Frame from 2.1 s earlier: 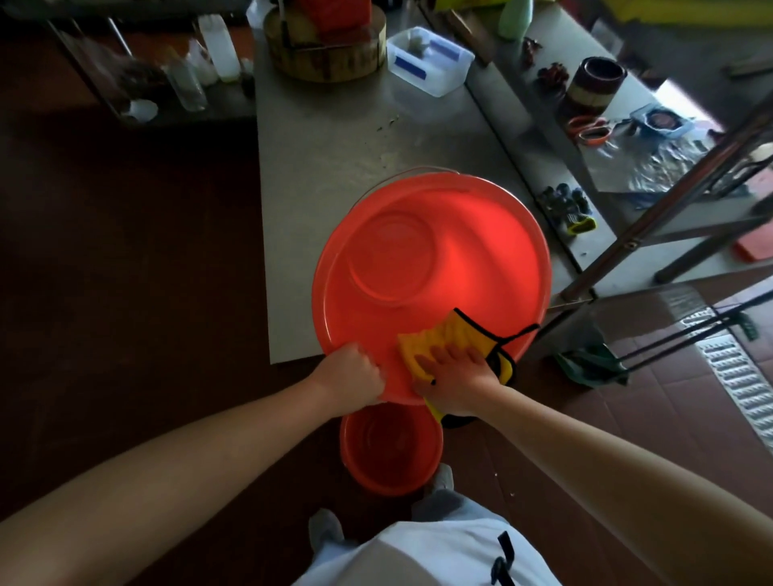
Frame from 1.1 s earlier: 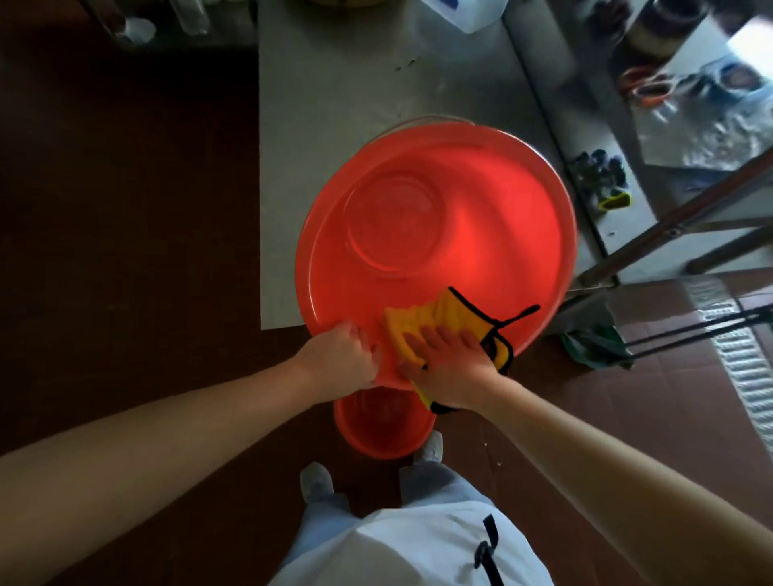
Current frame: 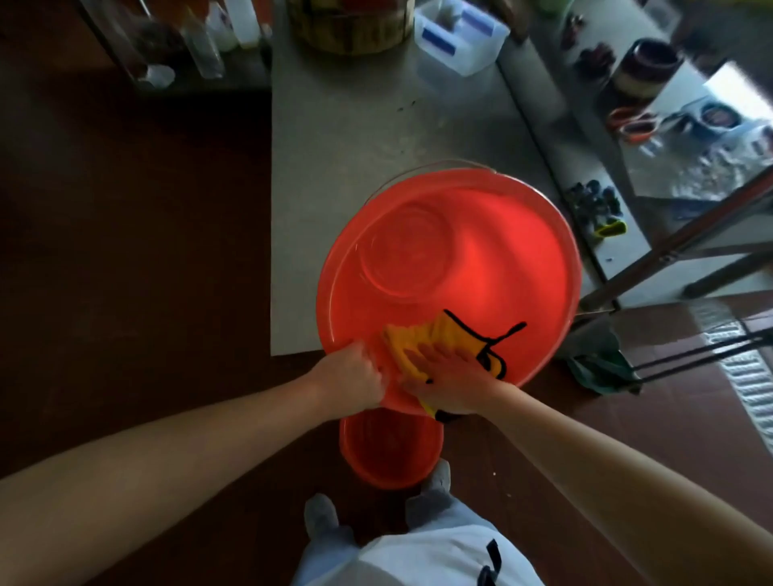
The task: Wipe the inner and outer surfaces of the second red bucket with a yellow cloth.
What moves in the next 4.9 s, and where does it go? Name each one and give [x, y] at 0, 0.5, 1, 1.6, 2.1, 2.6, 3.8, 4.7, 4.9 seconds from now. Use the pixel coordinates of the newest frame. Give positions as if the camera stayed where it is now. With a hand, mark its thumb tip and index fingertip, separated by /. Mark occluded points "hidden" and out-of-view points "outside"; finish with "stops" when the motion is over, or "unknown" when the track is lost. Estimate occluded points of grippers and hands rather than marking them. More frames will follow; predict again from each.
red plastic bucket: [447, 288] [410, 279] [422, 275] [445, 283] [438, 283] [431, 285] [432, 287] [437, 283] [438, 288]
yellow cloth with black trim: [440, 353] [445, 343] [436, 340] [459, 287] [435, 302] [415, 330] [437, 361] [430, 324] [445, 359]
left hand: [364, 391]/[354, 378] [288, 322]/[306, 304] [380, 386]/[376, 343] [382, 388]/[373, 372] [383, 388]/[379, 373] [369, 398]/[362, 384] [362, 404]/[354, 387] [370, 384]/[368, 377] [367, 386]/[363, 376]
right hand: [398, 381]/[408, 348] [441, 404]/[420, 358] [407, 397]/[409, 352] [434, 316]/[440, 295] [414, 325]/[419, 307] [386, 352]/[390, 329] [407, 380]/[409, 357] [402, 351]/[407, 326] [412, 386]/[415, 356]

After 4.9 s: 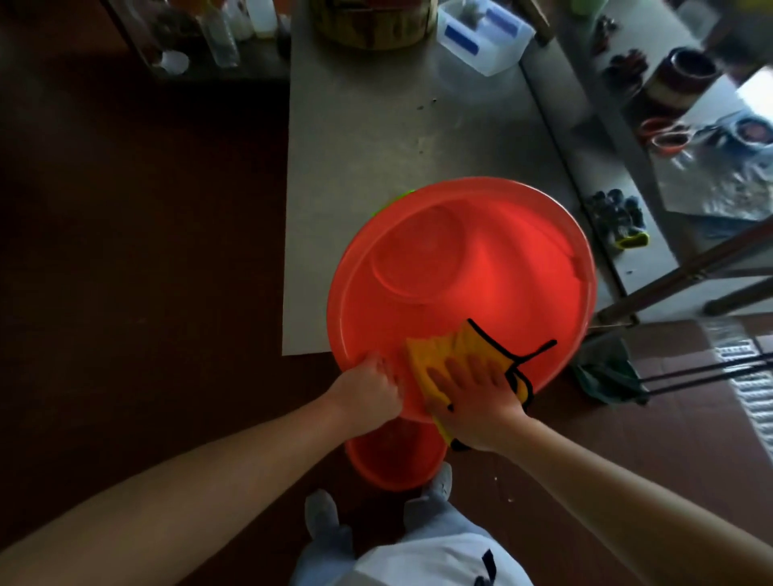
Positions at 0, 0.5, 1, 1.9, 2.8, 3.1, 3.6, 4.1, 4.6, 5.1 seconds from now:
red plastic bucket: [460, 297] [462, 289] [458, 285] [431, 276] [467, 305] [466, 282] [453, 270] [442, 276] [442, 281] [465, 297]
yellow cloth with black trim: [463, 370] [442, 329] [444, 332] [447, 347] [482, 291] [424, 315] [466, 288] [472, 289] [457, 344] [451, 334]
left hand: [383, 394]/[379, 384] [390, 397]/[384, 384] [388, 394]/[375, 376] [372, 396]/[377, 338] [350, 374]/[358, 355] [376, 385]/[357, 363] [384, 377]/[366, 356] [378, 385]/[365, 361] [379, 384]/[360, 363] [369, 368]/[353, 373]
right hand: [428, 396]/[432, 365] [403, 342]/[415, 318] [400, 352]/[408, 324] [443, 407]/[416, 354] [456, 321]/[459, 296] [388, 325]/[397, 306] [431, 318]/[437, 302] [447, 323]/[452, 306] [431, 376]/[430, 347] [421, 354]/[424, 330]

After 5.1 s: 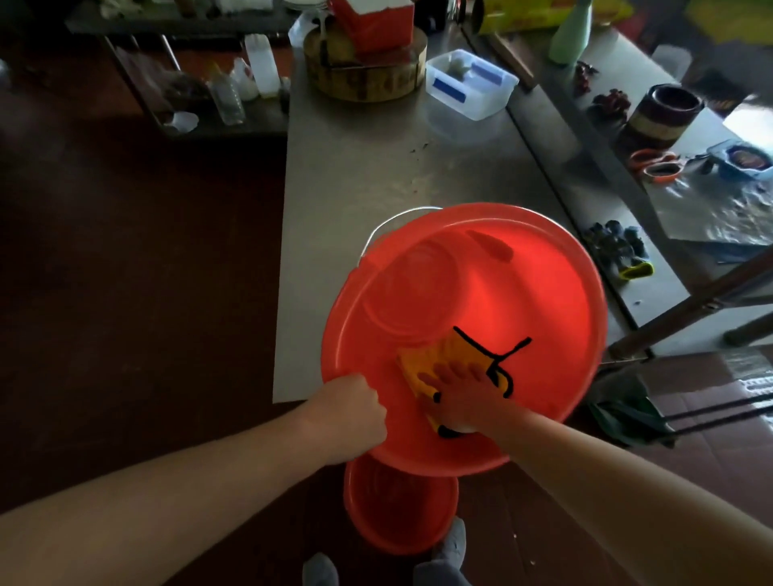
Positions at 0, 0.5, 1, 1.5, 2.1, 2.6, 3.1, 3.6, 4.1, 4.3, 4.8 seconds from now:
red plastic bucket: [463, 335] [459, 340] [449, 337] [423, 316] [422, 286] [442, 294] [468, 315] [485, 322] [482, 330] [488, 333] [492, 337]
yellow cloth with black trim: [452, 375] [453, 381] [450, 374] [428, 367] [442, 359] [466, 372] [458, 382] [473, 351] [504, 347] [464, 381] [522, 378]
left hand: [360, 417]/[342, 423] [347, 412]/[334, 420] [343, 416]/[337, 408] [336, 414]/[333, 385] [350, 397]/[342, 362] [348, 388]/[347, 365] [418, 459]/[393, 410] [437, 467]/[406, 428] [438, 469]/[401, 432] [425, 472]/[395, 441] [438, 479]/[409, 441]
right hand: [420, 397]/[422, 371] [425, 410]/[424, 379] [420, 402]/[419, 373] [392, 401]/[400, 372] [440, 420]/[412, 368] [475, 438]/[442, 379] [421, 396]/[427, 369] [430, 364]/[438, 342] [472, 381]/[468, 353] [429, 399]/[431, 372] [488, 415]/[489, 383]

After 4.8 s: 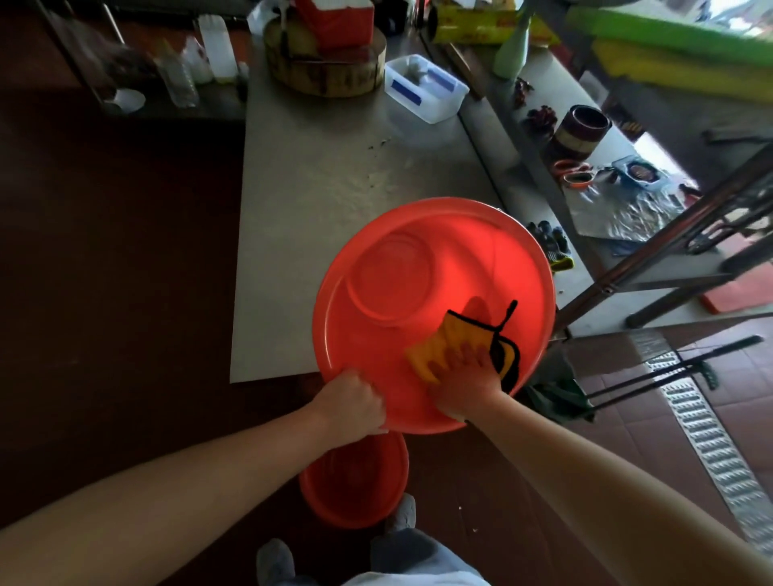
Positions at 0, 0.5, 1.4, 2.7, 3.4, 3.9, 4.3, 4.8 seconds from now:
red plastic bucket: [432, 313] [420, 308] [431, 309] [421, 295] [384, 294] [399, 303] [415, 307] [414, 306]
yellow cloth with black trim: [459, 350] [452, 373] [416, 336] [412, 339] [403, 363] [389, 361] [411, 321] [399, 332]
left hand: [384, 435]/[360, 405] [383, 425]/[359, 396] [387, 434]/[356, 408] [360, 426]/[339, 392] [282, 361]/[297, 328] [342, 399]/[340, 372] [351, 408]/[353, 386] [358, 405]/[362, 382]
right hand: [430, 382]/[432, 357] [423, 403]/[425, 376] [390, 358]/[393, 338] [377, 361]/[384, 339] [410, 419]/[385, 374] [364, 388]/[368, 363] [396, 345]/[396, 328] [379, 355]/[382, 336]

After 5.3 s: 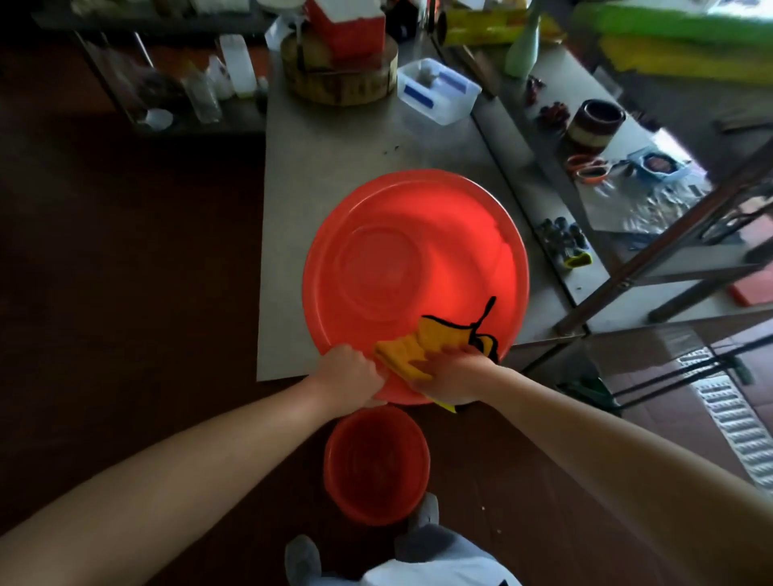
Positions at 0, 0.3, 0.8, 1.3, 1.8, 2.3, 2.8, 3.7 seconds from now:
red plastic bucket: [415, 285] [398, 250] [378, 251] stops
yellow cloth with black trim: [432, 350] [438, 317] [399, 275] [383, 232] [367, 283] [380, 276] [391, 288] [376, 290]
left hand: [384, 397]/[370, 371] [385, 363]/[367, 335] [360, 328]/[345, 304] [342, 262]/[344, 235] [324, 221]/[335, 195] [322, 232]/[336, 212] [319, 228]/[332, 207] [322, 229]/[326, 195]
right hand: [412, 380]/[413, 358] [443, 349]/[418, 324] [423, 276]/[402, 275] [399, 241]/[387, 235] [356, 299]/[358, 274] [340, 294]/[342, 275] [375, 304]/[371, 280] [343, 299]/[357, 279]

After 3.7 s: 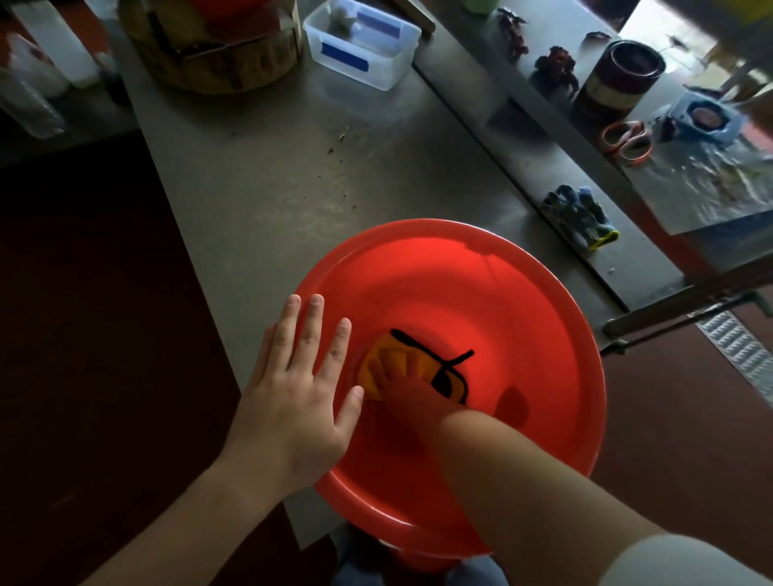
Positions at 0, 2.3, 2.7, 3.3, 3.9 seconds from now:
yellow cloth with black trim: [408, 369] [409, 412] hidden hidden [392, 401]
right hand: [372, 399]/[376, 359] [395, 436]/[391, 410] unknown

